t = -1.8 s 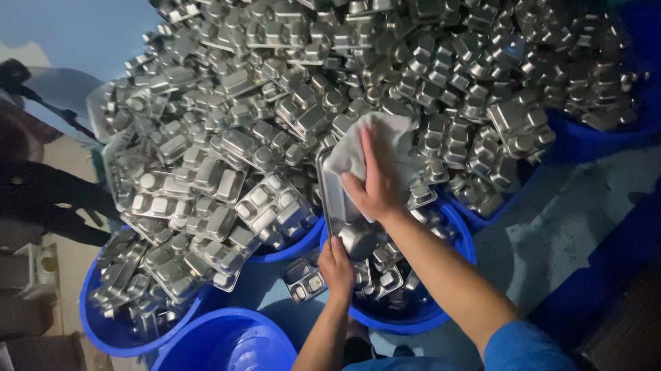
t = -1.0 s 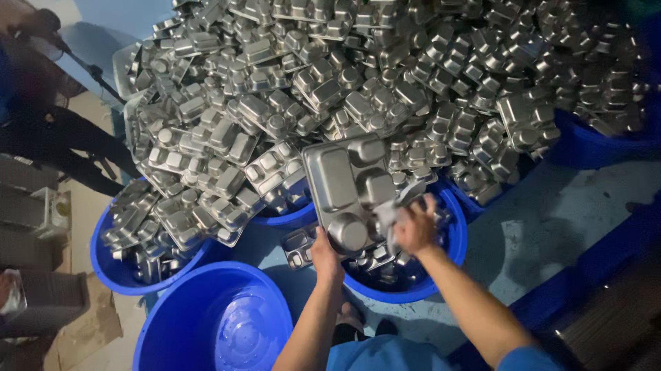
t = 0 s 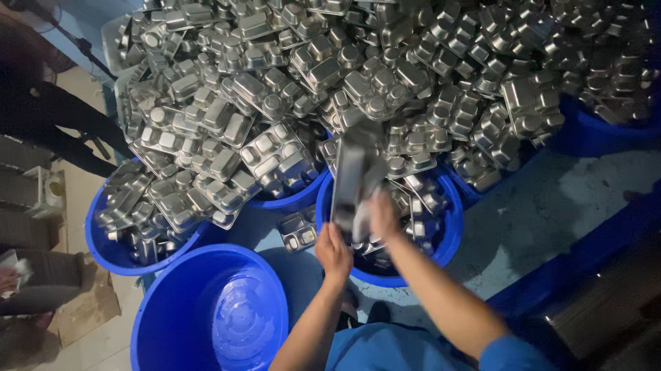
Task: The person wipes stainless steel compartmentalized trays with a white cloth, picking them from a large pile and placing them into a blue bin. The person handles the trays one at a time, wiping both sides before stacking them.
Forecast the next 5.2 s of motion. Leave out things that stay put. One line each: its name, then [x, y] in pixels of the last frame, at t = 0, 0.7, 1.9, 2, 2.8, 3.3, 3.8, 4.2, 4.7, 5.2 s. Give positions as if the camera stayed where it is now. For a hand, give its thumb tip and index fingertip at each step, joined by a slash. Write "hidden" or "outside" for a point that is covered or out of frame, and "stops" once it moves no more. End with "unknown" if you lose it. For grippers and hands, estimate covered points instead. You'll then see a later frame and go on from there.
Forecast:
white cloth: [367, 211] [402, 216] [368, 238] [370, 236] [403, 208] [443, 182] [432, 219] [411, 275] [472, 336] outside
steel compartment tray: [356, 180] [350, 169] [369, 193] [361, 183] [385, 218] [377, 224] [347, 198] [376, 223] [418, 292] outside
left hand: [329, 223]/[337, 233] [306, 219]/[311, 202] [312, 206]/[327, 195] [314, 209]/[321, 193] [324, 221]/[338, 206] [333, 238]/[338, 207] [294, 226]/[309, 208] [325, 247]/[340, 234] [362, 300]/[370, 297] outside/[474, 367]
right hand: [374, 191]/[375, 184] [386, 210]/[390, 199] [366, 268]/[358, 254] [363, 261]/[355, 249] [389, 228]/[396, 207] [420, 202]/[421, 188] [413, 225]/[420, 214] [398, 265]/[402, 252] [446, 336]/[451, 321] outside

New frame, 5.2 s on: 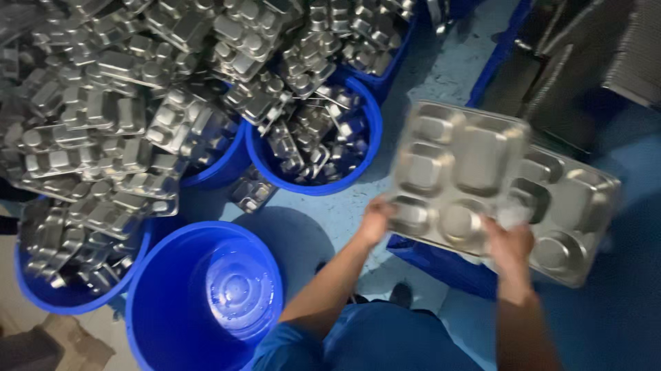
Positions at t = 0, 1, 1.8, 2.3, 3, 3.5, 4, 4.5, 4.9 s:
white cloth: [512, 214] [367, 164] [347, 106] [361, 114] [359, 120] [361, 113] [338, 127] [279, 145] [313, 72]
steel compartment tray: [456, 177] [534, 211] hidden hidden hidden hidden hidden hidden hidden
steel compartment tray: hidden hidden hidden [317, 121] [322, 124] [326, 130] [289, 141] [223, 89] [227, 57]
left hand: [393, 208]/[395, 204] [306, 165]/[280, 153] [299, 128]/[278, 130] [327, 126]/[316, 134] [323, 123]/[321, 130] [308, 148]/[319, 151] [258, 168]/[278, 161] [196, 142]/[217, 120] [226, 106]/[224, 97]
right hand: [484, 221]/[496, 220] [366, 161]/[370, 157] [344, 100]/[344, 96] [355, 109]/[356, 111] [355, 116]/[361, 120] [354, 111]/[355, 114] [333, 108]/[330, 117] [284, 127]/[279, 128] [306, 47]/[302, 45]

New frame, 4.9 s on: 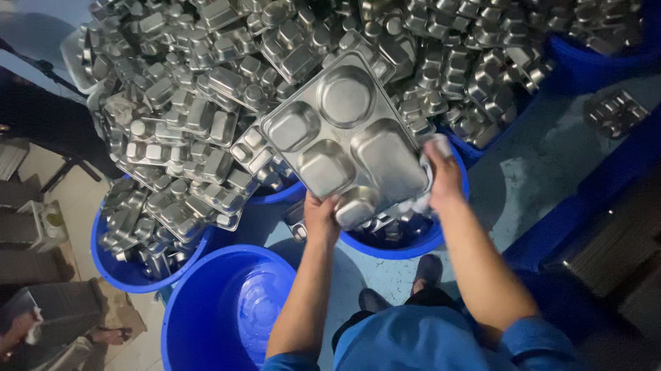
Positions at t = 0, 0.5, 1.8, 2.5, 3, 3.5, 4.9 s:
white cloth: [429, 175] [466, 167] [368, 165] [358, 190] [388, 199] [393, 153] [420, 111]
steel compartment tray: [346, 139] [378, 107] [402, 100] [364, 107] [351, 103] [364, 114] [376, 182]
left hand: [331, 190]/[329, 175] [280, 200]/[325, 142] [341, 161]/[366, 127] [336, 165]/[357, 138] [306, 154]/[320, 120] [337, 186]/[339, 137] [357, 222]/[376, 168]
right hand: [431, 151]/[424, 143] [477, 118]/[456, 117] [369, 192]/[363, 133] [369, 212]/[369, 174] [392, 202]/[397, 177] [387, 167]/[386, 134] [393, 141]/[412, 111]

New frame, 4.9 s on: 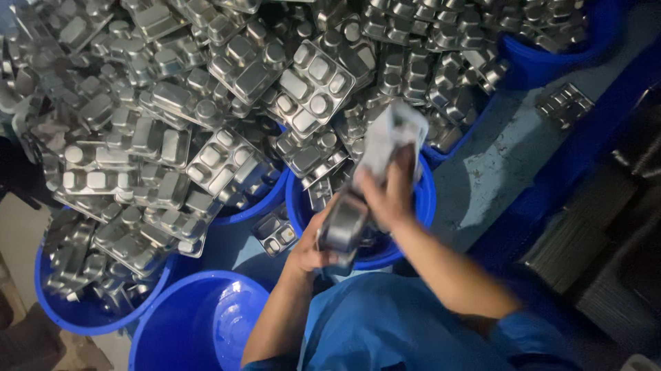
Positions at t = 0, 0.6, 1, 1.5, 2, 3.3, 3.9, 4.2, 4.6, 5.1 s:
white cloth: [390, 139] [413, 185] [368, 247] [418, 246] [460, 249] [371, 256] [379, 232] [384, 252] [446, 276] [607, 336]
steel compartment tray: [349, 216] [323, 194] [318, 139] [372, 179] [381, 210] [358, 211] [356, 237] [349, 225] [417, 233] [590, 341]
left hand: [331, 260]/[350, 199] [261, 241]/[278, 195] [332, 195]/[313, 148] [371, 253]/[364, 193] [333, 212]/[356, 203] [351, 226]/[347, 204] [337, 247]/[345, 223] [338, 244]/[341, 219] [385, 246]/[394, 229] [536, 318]/[552, 300]
right hand: [365, 171]/[383, 138] [384, 159]/[376, 158] [377, 185]/[372, 180] [414, 219]/[414, 210] [436, 226]/[456, 208] [367, 272]/[369, 253] [363, 235]/[374, 216] [371, 263]/[379, 243] [424, 274]/[439, 263] [575, 325]/[610, 323]

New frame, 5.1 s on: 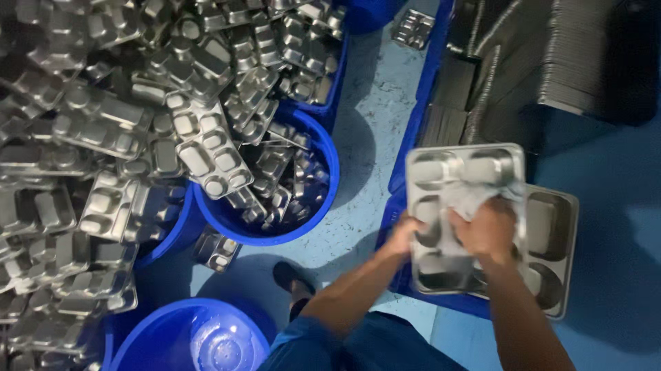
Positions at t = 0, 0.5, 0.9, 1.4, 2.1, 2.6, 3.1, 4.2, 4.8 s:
white cloth: [475, 208] [535, 225] [536, 240] [410, 186] [333, 82] [305, 33] [285, 36] [274, 14] [278, 52]
steel compartment tray: [465, 218] [538, 227] [531, 239] [537, 240] hidden hidden hidden hidden hidden
left hand: [430, 223]/[439, 201] [497, 221]/[469, 196] [494, 236]/[477, 211] [381, 178]/[369, 175] [258, 98]/[256, 109] [241, 88]/[245, 106] [242, 97]/[250, 120] [237, 95]/[239, 115] [250, 109]/[255, 129]
right hand: [452, 212]/[474, 196] [518, 234]/[548, 222] [521, 245]/[546, 237] [412, 174]/[417, 165] [332, 66]/[335, 65] [299, 23]/[303, 21] [277, 26]/[280, 27] [263, 2]/[263, 11] [266, 43]/[265, 50]

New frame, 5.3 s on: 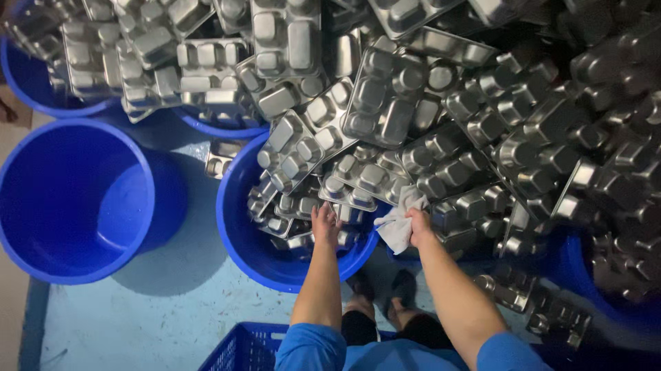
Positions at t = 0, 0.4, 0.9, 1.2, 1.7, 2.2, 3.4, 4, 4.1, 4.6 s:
white cloth: [400, 221] [402, 217] [410, 208] [412, 203] [384, 142] [341, 174] [326, 216] [402, 137] [401, 164] [422, 147]
steel compartment tray: [384, 96] [384, 96] [384, 96] [380, 83] [365, 107] [281, 138] [286, 164] [331, 191] [338, 175] [311, 114]
left hand: [326, 201]/[315, 202] [337, 186]/[332, 187] [337, 133]/[342, 134] [332, 124]/[339, 126] [322, 152]/[337, 159] [252, 206]/[267, 190] [256, 224]/[273, 215] [263, 232]/[285, 211] [264, 227]/[285, 205] [281, 208]/[318, 182]
right hand: [404, 207]/[399, 200] [405, 203]/[402, 197] [418, 200]/[412, 193] [421, 195]/[415, 187] [366, 172]/[372, 152] [339, 180]/[346, 154] [299, 250]/[302, 233] [407, 116]/[403, 128] [405, 134]/[401, 149] [432, 138]/[416, 130]

